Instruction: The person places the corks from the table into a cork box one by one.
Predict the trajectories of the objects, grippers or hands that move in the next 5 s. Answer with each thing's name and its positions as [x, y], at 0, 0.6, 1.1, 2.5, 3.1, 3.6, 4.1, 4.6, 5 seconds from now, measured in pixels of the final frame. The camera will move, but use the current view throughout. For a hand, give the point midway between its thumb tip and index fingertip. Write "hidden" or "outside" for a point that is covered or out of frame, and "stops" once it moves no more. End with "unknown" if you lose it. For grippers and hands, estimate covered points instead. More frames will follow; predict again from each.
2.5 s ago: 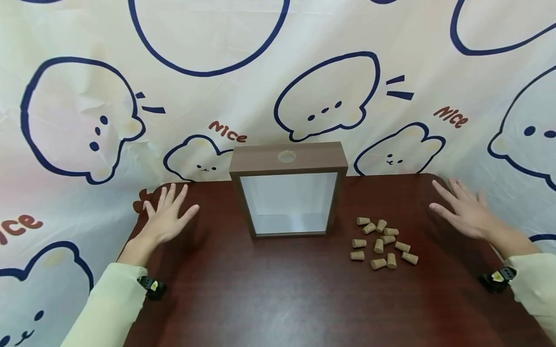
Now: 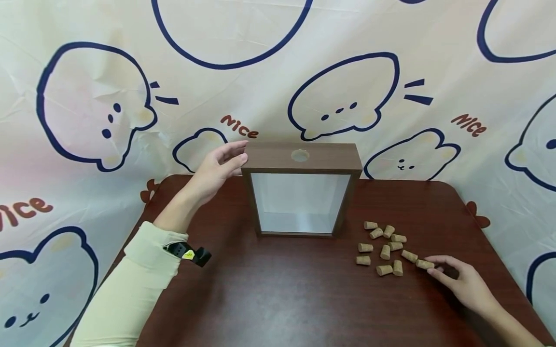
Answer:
tan cork: [425, 264] [429, 237] [430, 205] [351, 136] [328, 135] [309, 141] [302, 179] [296, 215] [296, 215]
right hand: [421, 263] [427, 237] [427, 205] [349, 133] [321, 128] [298, 134] [297, 142] [371, 168] [423, 220]

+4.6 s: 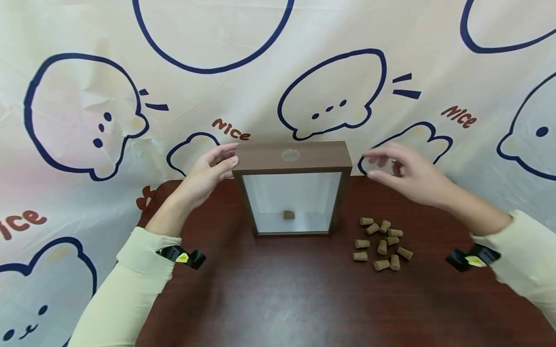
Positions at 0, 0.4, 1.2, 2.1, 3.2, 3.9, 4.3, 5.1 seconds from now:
tan cork: [405, 254] [405, 254] [405, 254] [405, 255] [414, 225] [397, 176] [383, 157] [328, 142]
right hand: [360, 165] [415, 215] [407, 254] [397, 254] [405, 225] [390, 179] [373, 157] [321, 141]

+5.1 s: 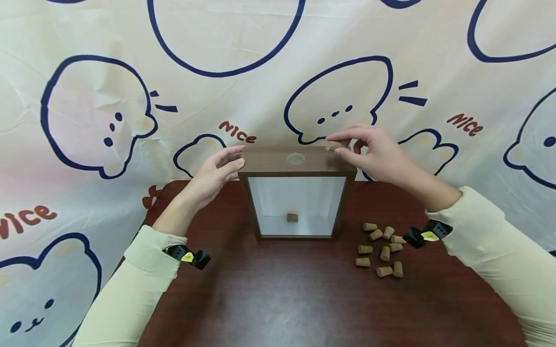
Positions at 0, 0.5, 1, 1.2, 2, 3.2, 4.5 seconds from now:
tan cork: [334, 146] [317, 144] [302, 145] [298, 148] [300, 227] stops
right hand: [327, 145] [310, 142] [296, 145] [293, 147] [364, 160] [406, 235] [394, 238]

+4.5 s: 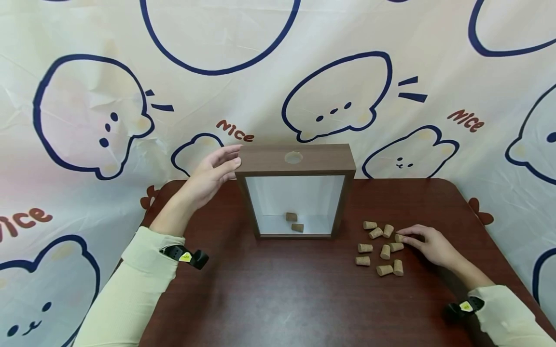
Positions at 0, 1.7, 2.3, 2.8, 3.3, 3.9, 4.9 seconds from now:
tan cork: [401, 238] [402, 187] [379, 158] [322, 147] [293, 149] hidden [289, 224]
right hand: [394, 236] [394, 184] [373, 154] [316, 143] [287, 146] [290, 148] [380, 171]

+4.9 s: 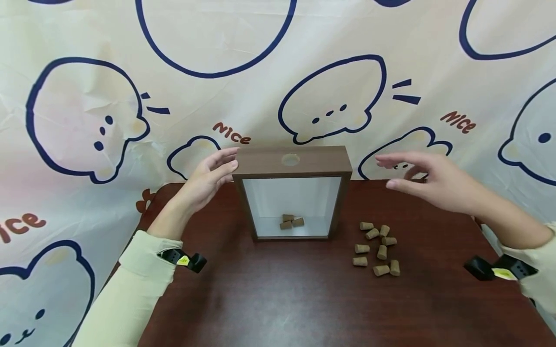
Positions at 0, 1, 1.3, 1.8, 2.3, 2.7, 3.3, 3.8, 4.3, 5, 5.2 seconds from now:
tan cork: [384, 230] [384, 230] [384, 230] [384, 230] [384, 231] [384, 232] [387, 231] [401, 221] [409, 196] [395, 166] [384, 157]
right hand: [376, 172] [409, 219] [400, 220] [385, 225] [379, 228] [378, 228] [384, 230] [399, 219] [407, 194] [393, 165] [382, 154]

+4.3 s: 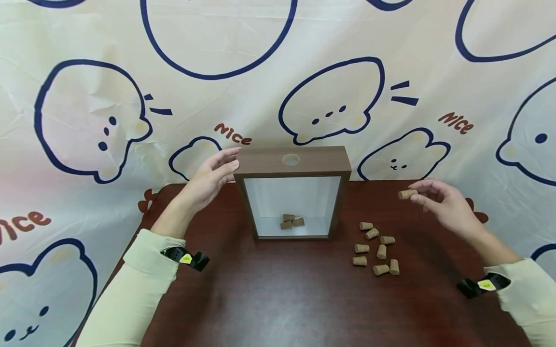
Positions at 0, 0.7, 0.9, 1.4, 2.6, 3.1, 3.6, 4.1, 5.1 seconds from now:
tan cork: [407, 195] [394, 166] [382, 156] [347, 141] [291, 156] [280, 229] stops
right hand: [405, 193] [392, 164] [380, 154] [342, 134] [281, 153] [316, 160] [382, 186] [400, 219] [382, 241]

